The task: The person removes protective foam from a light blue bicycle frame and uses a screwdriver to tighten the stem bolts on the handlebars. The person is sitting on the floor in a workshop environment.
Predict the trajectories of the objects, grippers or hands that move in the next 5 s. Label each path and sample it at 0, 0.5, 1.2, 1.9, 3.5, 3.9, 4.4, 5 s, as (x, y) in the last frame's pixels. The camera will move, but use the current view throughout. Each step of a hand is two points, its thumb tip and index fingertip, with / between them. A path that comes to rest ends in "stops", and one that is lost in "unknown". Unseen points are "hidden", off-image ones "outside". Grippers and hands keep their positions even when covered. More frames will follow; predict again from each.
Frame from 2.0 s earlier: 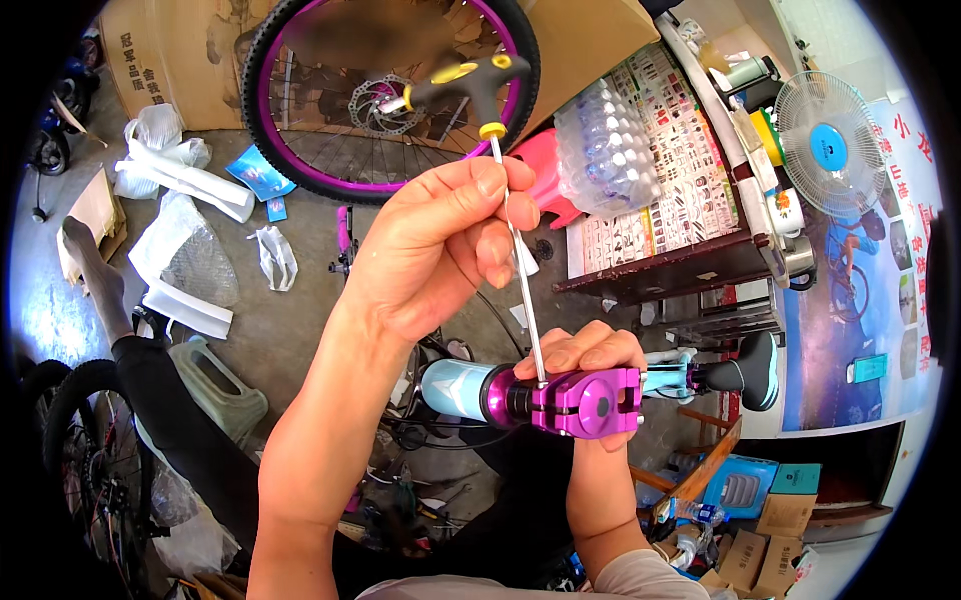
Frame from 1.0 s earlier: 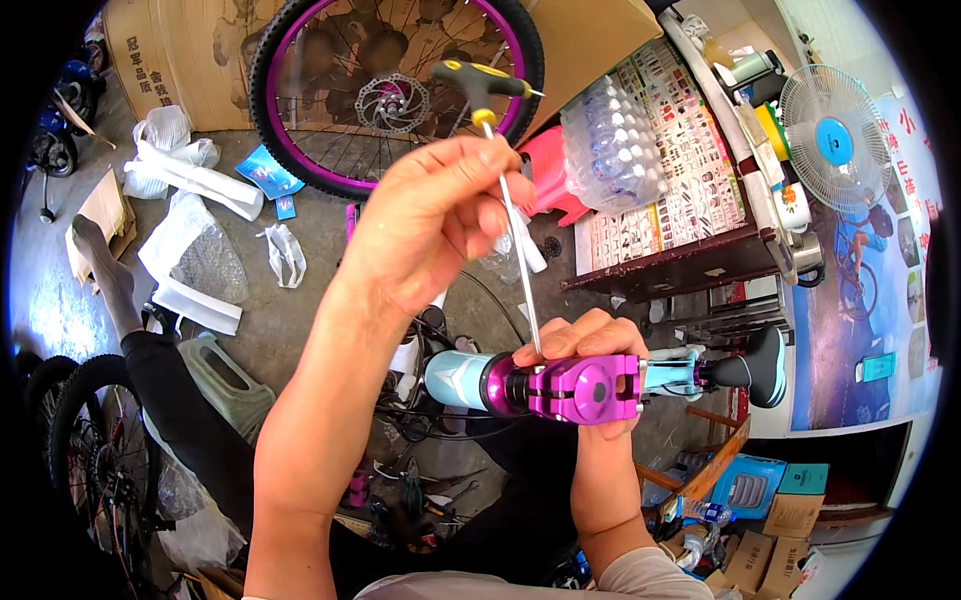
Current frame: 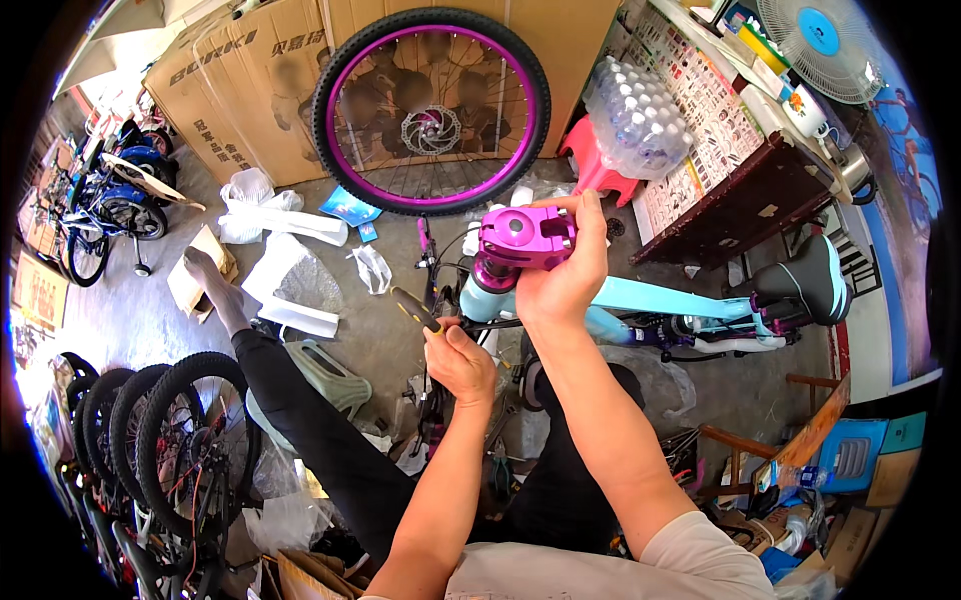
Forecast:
black and yellow T-handle hex key: (438, 330) (439, 318) (446, 314) (456, 311) (431, 330) stops
purple bicycle stem: (526, 237) (519, 219) (522, 205) (496, 209) (481, 220) stops
light blue bicycle frame: (638, 297) (649, 299) (628, 303) (640, 327) (616, 322) (626, 315) (619, 313) (614, 306)
left hand: (449, 324)/(449, 319) (451, 317)/(455, 307) (459, 313)/(459, 306) (463, 308)/(467, 300) (446, 314)/(458, 298) stops
right hand: (595, 199)/(550, 211) (547, 155)/(520, 187) (472, 194)/(567, 172) (493, 255)/(461, 155) (461, 255)/(450, 190) (472, 259)/(451, 190) stops

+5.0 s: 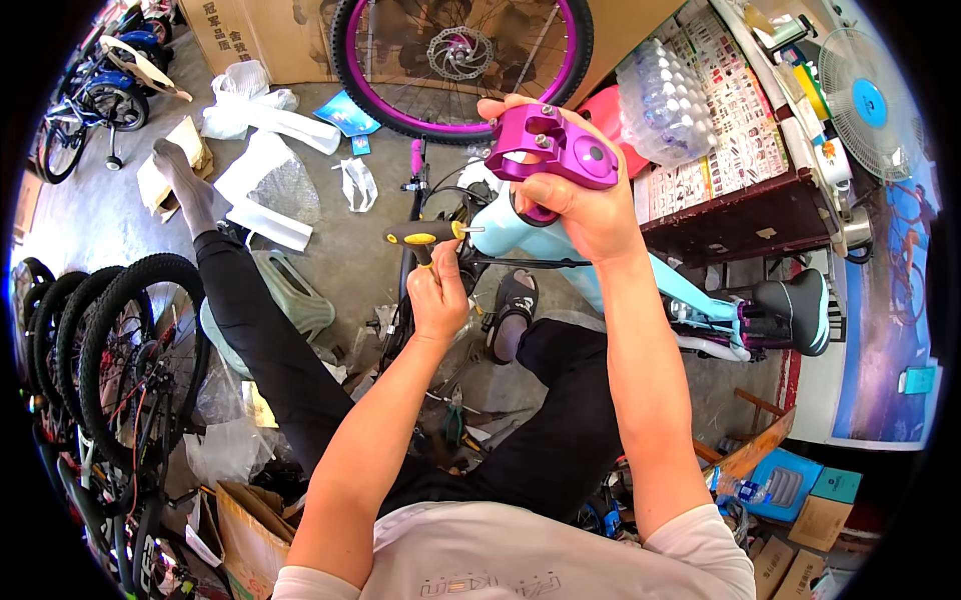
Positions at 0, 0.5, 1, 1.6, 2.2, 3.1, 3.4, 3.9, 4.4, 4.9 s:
black and yellow T-handle hex key: (429, 264) (426, 260) (388, 303) (279, 61) (355, 15) (379, 15) (366, 29) (362, 14) outside outside
purple bicycle stem: (551, 147) (548, 148) (536, 147) (524, 141) (516, 144) (527, 144) stops
light blue bicycle frame: (668, 280) (704, 309) (654, 281) (683, 302) (673, 282) (685, 288) stops
left hand: (447, 252)/(460, 240) (444, 246)/(455, 231) (408, 300)/(397, 284) (257, 42)/(294, 32) outside (384, 20)/(414, 11) (388, 21)/(417, 16) outside/(392, 9) outside outside/(451, 4)
right hand: (524, 189)/(514, 106) (577, 182)/(594, 126) (581, 165)/(581, 132) (479, 170)/(513, 102) (467, 171)/(520, 129) (477, 172)/(527, 131) stops

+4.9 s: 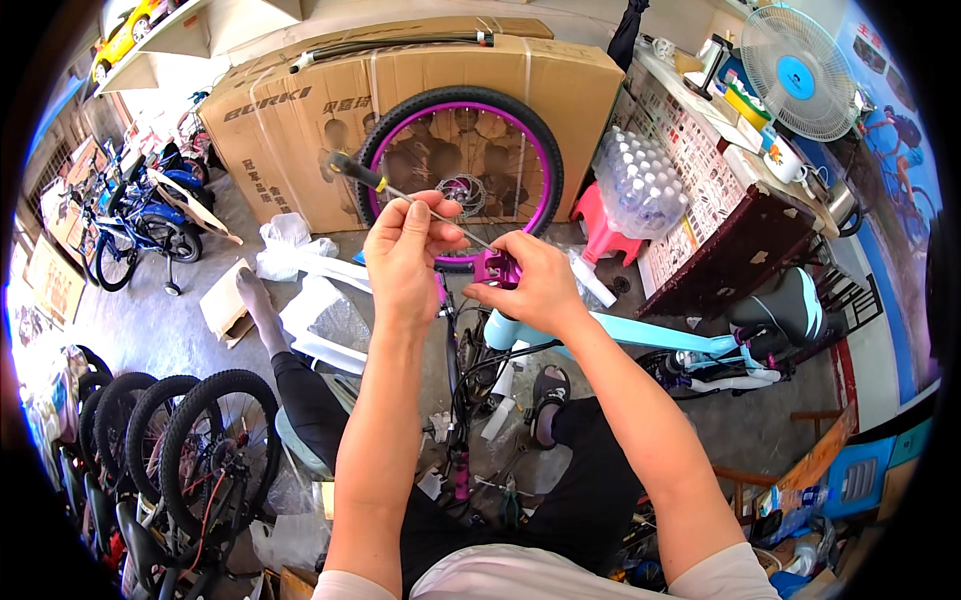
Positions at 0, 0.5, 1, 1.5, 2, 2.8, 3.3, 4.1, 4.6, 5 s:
black and yellow T-handle hex key: (402, 196) (398, 203) (395, 215) (388, 216) (391, 216) (392, 220) (393, 203) (398, 193) (404, 189) (382, 195)
light blue bicycle frame: (631, 331) (627, 331) (624, 331) (625, 331) (626, 330) (628, 332) (629, 332) (632, 335) (631, 335) (593, 330)
left hand: (414, 200)/(429, 197) (415, 202)/(393, 171) (363, 216)/(391, 192) (319, 213)/(347, 180) (307, 207)/(313, 175) (287, 186)/(374, 167) (399, 204)/(411, 203) (412, 202)/(422, 196) (413, 196)/(431, 191) (395, 193)/(411, 177)
right hand: (471, 292)/(498, 260) (471, 293)/(497, 260) (471, 294)/(499, 258) (469, 292)/(498, 256) (470, 292)/(499, 256) (467, 291)/(496, 256) (470, 291)/(499, 255) (470, 290)/(500, 254) (471, 290)/(499, 253) (470, 253)/(496, 258)

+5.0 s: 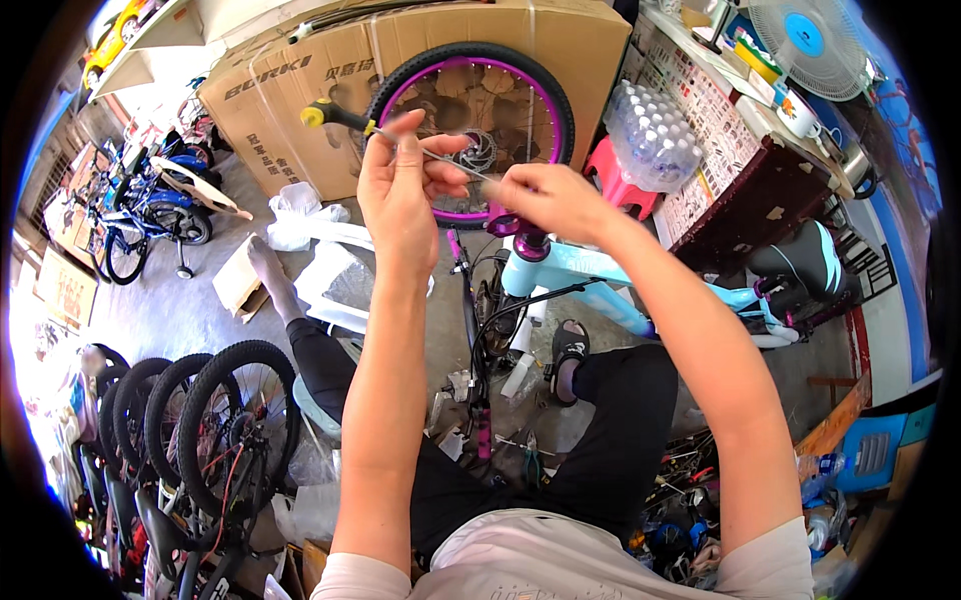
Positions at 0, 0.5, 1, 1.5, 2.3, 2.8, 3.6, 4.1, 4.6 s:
black and yellow T-handle hex key: (393, 138) (382, 160) (401, 166) (396, 165) (380, 185) (387, 185) (379, 198) (384, 187) (387, 198)
light blue bicycle frame: (616, 273) (605, 271) (600, 267) stops
left hand: (406, 134)/(422, 120) (392, 157)/(406, 142) (416, 157)/(432, 158) (417, 161)/(427, 162) (410, 178)/(409, 193) (409, 186)/(427, 178) (327, 200)/(348, 170) (333, 178)/(348, 162) (329, 185)/(308, 138)
right hand: (486, 194)/(514, 202) (487, 161)/(520, 196) (489, 160)/(522, 197) (488, 159)/(521, 199) (480, 163)/(516, 203) (477, 165)/(514, 203) (476, 172)/(518, 205) stops

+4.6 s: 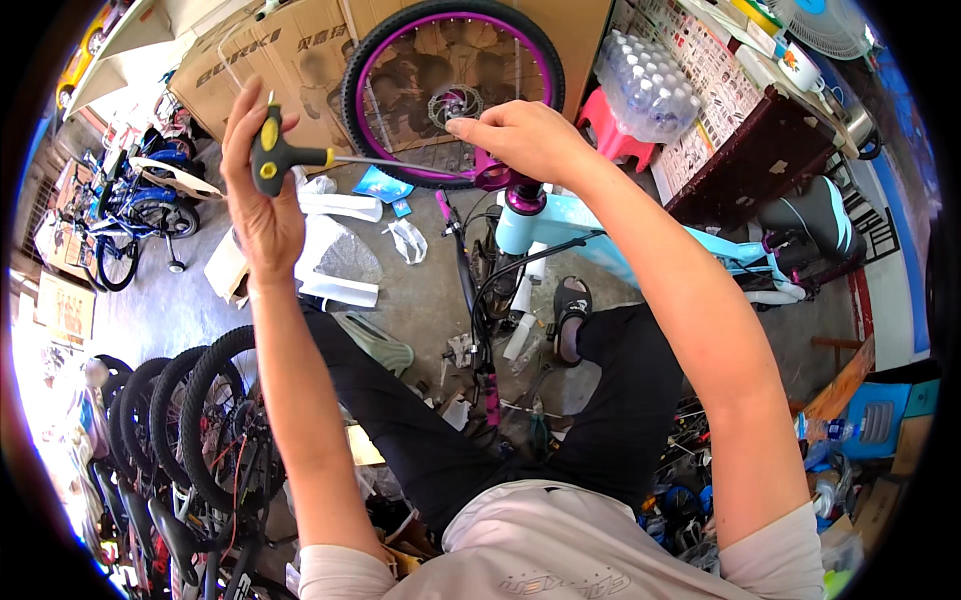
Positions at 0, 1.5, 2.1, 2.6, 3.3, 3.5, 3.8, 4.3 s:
black and yellow T-handle hex key: (354, 159) (350, 147) (367, 119) (356, 133) (350, 139) (352, 138) (348, 139) (344, 137)
light blue bicycle frame: (593, 222) (589, 224) (677, 241) (607, 226) (600, 225) stops
left hand: (288, 153)/(263, 106) (369, 144)/(381, 139) (381, 136)/(397, 124) (369, 137)/(388, 125) (357, 141)/(369, 126) (358, 138)/(371, 126) (346, 139)/(362, 129) (343, 141)/(363, 129)
right hand: (454, 127)/(499, 157) (454, 131)/(497, 158) (489, 139)/(501, 144) (487, 175)/(498, 154) stops

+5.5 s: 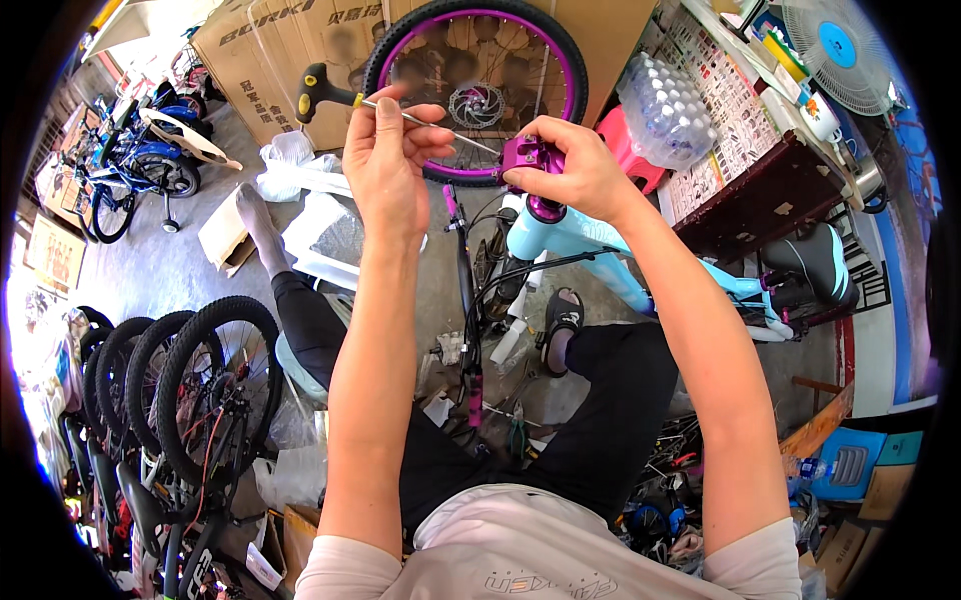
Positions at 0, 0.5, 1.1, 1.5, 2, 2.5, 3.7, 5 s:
black and yellow T-handle hex key: (383, 108) (393, 94) (389, 97) (367, 101) (377, 111) (381, 108) (407, 81) (406, 81)
left hand: (380, 100)/(403, 89) (405, 98)/(423, 94) (398, 96)/(411, 89) (376, 99)/(388, 96) (383, 110)/(395, 107) (390, 109)/(406, 102) (419, 86)/(435, 88) (421, 86)/(439, 79)

